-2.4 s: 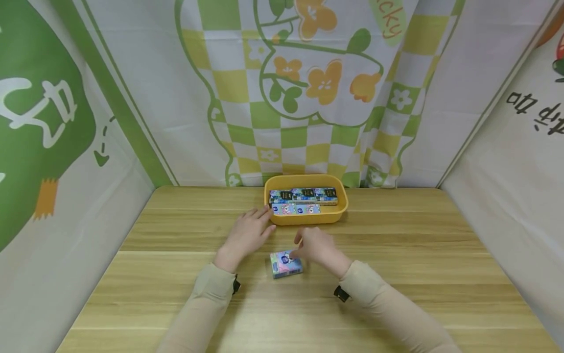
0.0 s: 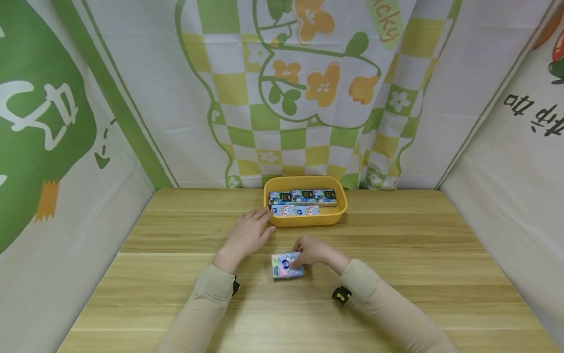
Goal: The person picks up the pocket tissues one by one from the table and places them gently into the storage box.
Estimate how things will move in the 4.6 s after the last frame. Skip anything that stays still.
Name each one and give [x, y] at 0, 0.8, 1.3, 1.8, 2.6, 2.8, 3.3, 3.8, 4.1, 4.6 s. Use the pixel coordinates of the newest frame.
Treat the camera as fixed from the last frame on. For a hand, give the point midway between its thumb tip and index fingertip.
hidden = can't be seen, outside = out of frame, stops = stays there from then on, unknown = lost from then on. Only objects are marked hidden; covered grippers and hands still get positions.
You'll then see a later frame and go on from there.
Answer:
blue and pink pocket tissue pack: [287, 266] [293, 252] [302, 236] [308, 227] [318, 210] [322, 204] [327, 198] [332, 200] stops
right hand: [284, 259] [290, 243] [303, 231] [309, 221] [316, 205] [319, 201] [324, 193] [327, 196] [329, 199] [327, 201]

